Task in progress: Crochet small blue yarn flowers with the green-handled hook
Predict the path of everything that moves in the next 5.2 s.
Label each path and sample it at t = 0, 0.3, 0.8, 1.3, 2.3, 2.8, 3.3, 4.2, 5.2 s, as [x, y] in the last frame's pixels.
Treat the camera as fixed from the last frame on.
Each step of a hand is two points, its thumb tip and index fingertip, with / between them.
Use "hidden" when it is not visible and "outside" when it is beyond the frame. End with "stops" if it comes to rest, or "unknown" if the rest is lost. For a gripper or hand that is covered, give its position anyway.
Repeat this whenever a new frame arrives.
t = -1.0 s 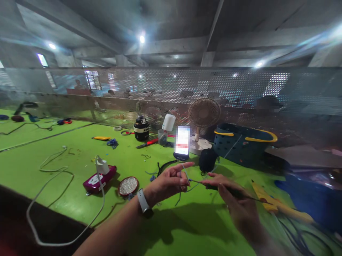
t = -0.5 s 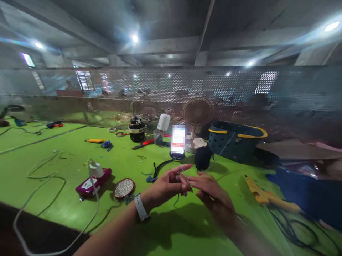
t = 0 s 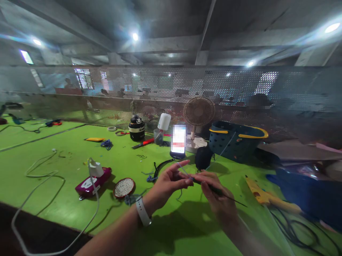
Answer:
green-handled crochet hook: [214, 189] [212, 189] [207, 193] [214, 191] [218, 185] [209, 182] [208, 195] [223, 186] [220, 183]
small blue yarn crochet piece: [191, 181] [191, 182] [189, 181] [186, 179] [182, 182] [188, 183] [193, 182] [194, 179] [192, 183]
left hand: [192, 183]/[189, 162] [192, 182]/[189, 162] [190, 179]/[186, 159] [185, 178]/[188, 161] [180, 185]/[190, 165] [187, 185]/[191, 163] [194, 183]/[187, 158] [190, 182]/[191, 164] [188, 185]/[192, 162]
right hand: [201, 183]/[195, 179] [198, 186]/[194, 179] [196, 188]/[189, 181] [202, 188]/[198, 182] [209, 188]/[207, 184] [206, 180]/[202, 177] [198, 186]/[193, 179] [211, 184]/[206, 179] [213, 181]/[208, 179]

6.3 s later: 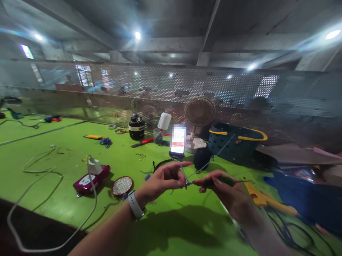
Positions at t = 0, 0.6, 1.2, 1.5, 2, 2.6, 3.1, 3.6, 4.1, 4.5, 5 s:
green-handled crochet hook: [218, 182] [218, 183] [205, 193] [219, 187] [210, 179] [208, 190] [210, 190] [211, 188] [209, 190] [207, 195] [217, 189]
small blue yarn crochet piece: [188, 183] [187, 179] [189, 183] [187, 181] [188, 183] [188, 177] [190, 179] [192, 180] [191, 179] [192, 183] [186, 177]
left hand: [185, 185]/[191, 163] [187, 182]/[188, 159] [187, 186]/[191, 165] [181, 181]/[189, 166] [186, 184]/[191, 167] [190, 179]/[189, 165] [191, 181]/[188, 160] [190, 180]/[190, 164] [193, 178]/[188, 161] [192, 182]/[189, 162] [185, 177]/[185, 158]
right hand: [213, 179]/[207, 180] [208, 179]/[202, 178] [196, 190]/[188, 185] [208, 184]/[204, 180] [209, 175]/[204, 174] [197, 184]/[191, 178] [196, 185]/[194, 179] [197, 184]/[195, 181] [196, 184]/[194, 180] [195, 188]/[192, 181] [206, 186]/[204, 182]

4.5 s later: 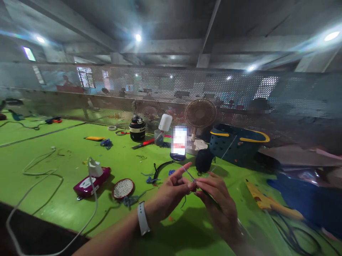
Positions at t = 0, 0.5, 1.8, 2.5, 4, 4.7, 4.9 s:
green-handled crochet hook: [211, 199] [221, 193] [216, 193] [217, 190] [224, 196] [210, 196] [215, 195]
small blue yarn crochet piece: [194, 186] [189, 180] [194, 182] [195, 182] [187, 183] [193, 181] [195, 182]
left hand: [195, 185]/[191, 164] [187, 181]/[187, 160] [197, 187]/[191, 163] [196, 184]/[192, 166] [185, 184]/[191, 166] [196, 184]/[188, 159] [196, 190]/[190, 162]
right hand: [198, 192]/[195, 185] [209, 190]/[207, 185] [201, 187]/[199, 182] [201, 184]/[199, 184] [212, 197]/[207, 192] [197, 187]/[195, 182] [195, 190]/[189, 182]

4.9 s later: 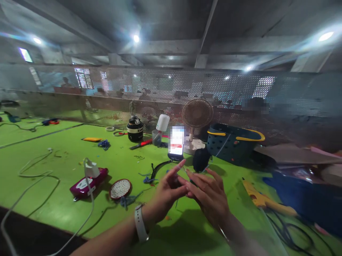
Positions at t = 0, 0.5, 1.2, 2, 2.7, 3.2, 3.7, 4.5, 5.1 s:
green-handled crochet hook: [209, 193] [221, 190] [217, 185] [216, 188] [216, 189] [213, 189] [212, 190] [211, 191] [209, 190]
small blue yarn crochet piece: [190, 181] [194, 184] [191, 189] [191, 193] [189, 195] [190, 195] [186, 187] [183, 180] [185, 180]
left hand: [192, 189]/[186, 161] [191, 189]/[191, 167] [186, 194]/[192, 171] [185, 196]/[193, 175] [186, 198]/[194, 178] [186, 199]/[196, 182] [186, 190]/[191, 176] [180, 182]/[186, 167] [186, 187]/[190, 171]
right hand: [190, 189]/[184, 181] [206, 186]/[202, 181] [217, 180]/[209, 191] [220, 179]/[218, 196] [218, 180]/[217, 197] [216, 180]/[215, 196] unknown

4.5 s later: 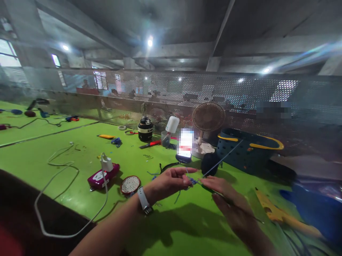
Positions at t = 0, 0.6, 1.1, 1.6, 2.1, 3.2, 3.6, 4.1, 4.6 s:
green-handled crochet hook: [221, 196] [219, 195] [222, 199] [218, 197] [214, 198] [226, 194] [225, 187] [222, 190] [219, 192]
left hand: [189, 184]/[195, 170] [195, 189]/[199, 174] [193, 184]/[196, 167] [197, 184]/[195, 165] [198, 182]/[194, 161] [190, 176]/[191, 163] [190, 177]/[192, 164] [199, 185]/[196, 167] [198, 180]/[193, 166]
right hand: [210, 196]/[201, 183] [209, 189]/[200, 182] [209, 194]/[201, 184] [209, 193]/[201, 184] [203, 192]/[197, 186] [214, 191]/[209, 187] [218, 185]/[217, 180] [209, 185]/[209, 181] [207, 186]/[204, 183]

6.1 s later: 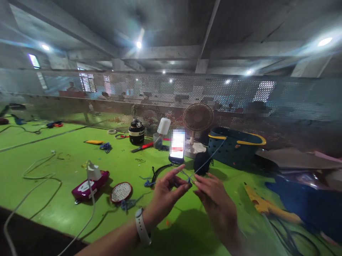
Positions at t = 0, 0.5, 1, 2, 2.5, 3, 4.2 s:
green-handled crochet hook: [207, 196] [212, 198] [217, 201] [231, 179] [236, 172] [227, 169] [231, 175]
small blue yarn crochet piece: [189, 183] [190, 184] [192, 186] [223, 185] [228, 178] [224, 175] [231, 185]
left hand: [192, 186]/[186, 165] [194, 193]/[188, 167] [189, 188]/[193, 176] unknown
right hand: [195, 188]/[193, 184] [193, 196]/[186, 190] [202, 192]/[197, 187] [238, 177]/[231, 177] [244, 170]/[233, 171] [239, 168]/[232, 167] [242, 171]/[236, 173]

